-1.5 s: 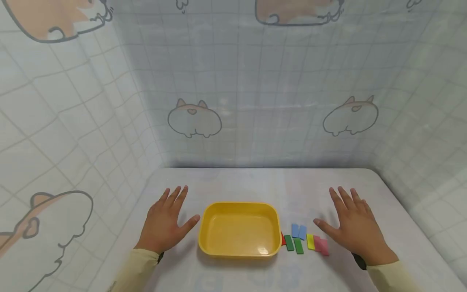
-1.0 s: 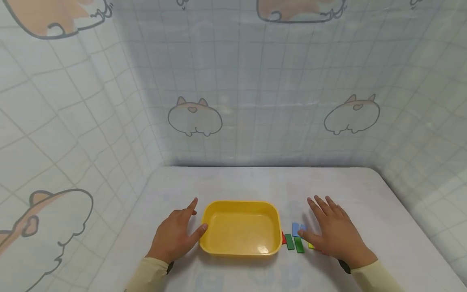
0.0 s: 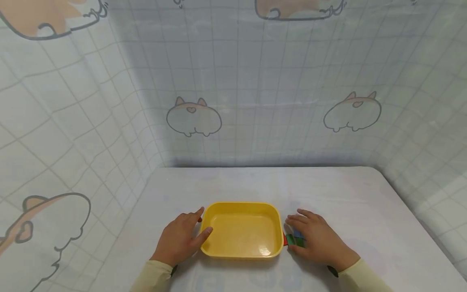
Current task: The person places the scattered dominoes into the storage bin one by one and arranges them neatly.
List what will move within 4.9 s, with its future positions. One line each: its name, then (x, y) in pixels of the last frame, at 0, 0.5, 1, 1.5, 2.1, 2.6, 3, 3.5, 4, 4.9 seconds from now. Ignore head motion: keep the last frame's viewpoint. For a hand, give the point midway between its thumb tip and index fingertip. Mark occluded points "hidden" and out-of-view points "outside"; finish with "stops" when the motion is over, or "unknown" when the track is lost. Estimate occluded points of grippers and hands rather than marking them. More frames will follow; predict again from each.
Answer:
red domino: (285, 240) (285, 240) (286, 238) (286, 236) (289, 225) (292, 217) (287, 202) (256, 200) (232, 212) (219, 223)
right hand: (282, 237) (283, 242) (278, 241) (278, 241) (278, 236) (287, 225) (281, 209) (250, 207) (224, 217) (212, 226)

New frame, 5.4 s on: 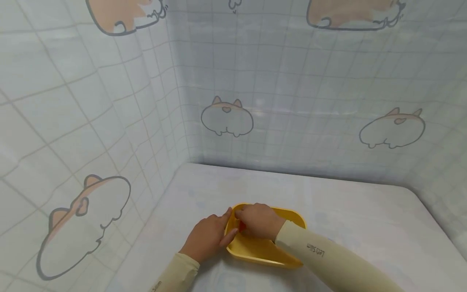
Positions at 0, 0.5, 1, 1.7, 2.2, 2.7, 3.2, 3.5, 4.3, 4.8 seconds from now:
right hand: (235, 227) (234, 226) (237, 225) (274, 216) (317, 207) (326, 221) (313, 238) (307, 240) (306, 250) (310, 251)

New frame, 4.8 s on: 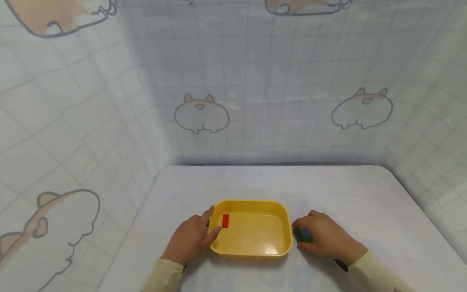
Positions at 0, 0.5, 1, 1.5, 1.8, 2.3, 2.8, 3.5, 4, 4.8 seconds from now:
dark green domino: (298, 234) (301, 234) (302, 231) (305, 222) (306, 215) (293, 202) (263, 211) (251, 216) (281, 202) (297, 223)
right hand: (290, 240) (294, 238) (295, 235) (299, 226) (301, 219) (287, 206) (257, 215) (244, 219) (275, 205) (290, 226)

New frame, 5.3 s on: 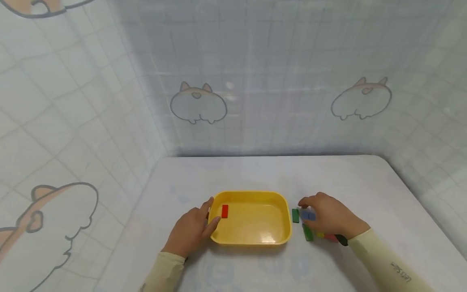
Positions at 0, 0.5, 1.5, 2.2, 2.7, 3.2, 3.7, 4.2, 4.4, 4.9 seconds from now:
light green domino: (308, 233) (308, 233) (308, 233) (303, 232) (297, 230) (297, 229) (297, 228) (304, 211) (301, 202) (275, 190)
right hand: (298, 216) (301, 222) (305, 223) (297, 222) (291, 222) (287, 228) (286, 230) (294, 210) (291, 202) (264, 192)

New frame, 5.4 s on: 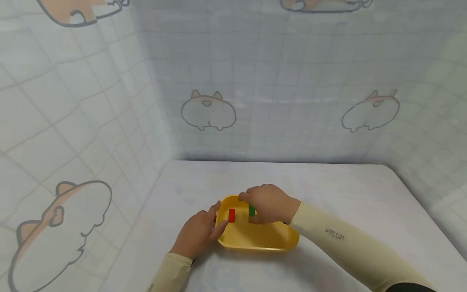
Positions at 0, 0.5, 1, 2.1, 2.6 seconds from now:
light green domino: (252, 211) (241, 216) (237, 215) (236, 215) (236, 221)
right hand: (239, 213) (230, 219) (227, 219) (228, 217) (255, 218)

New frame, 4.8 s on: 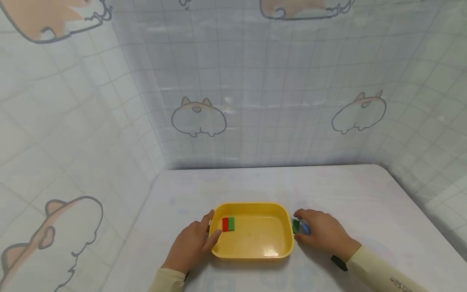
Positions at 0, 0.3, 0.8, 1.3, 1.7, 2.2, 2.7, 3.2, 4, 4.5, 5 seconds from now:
dark green domino: (296, 226) (294, 224) (291, 221) (291, 221) (291, 222) (291, 221) (293, 204) (277, 192) (240, 206) (233, 214) (234, 216)
right hand: (290, 229) (289, 227) (285, 224) (286, 224) (285, 225) (286, 223) (289, 208) (273, 194) (235, 210) (228, 218) (231, 219)

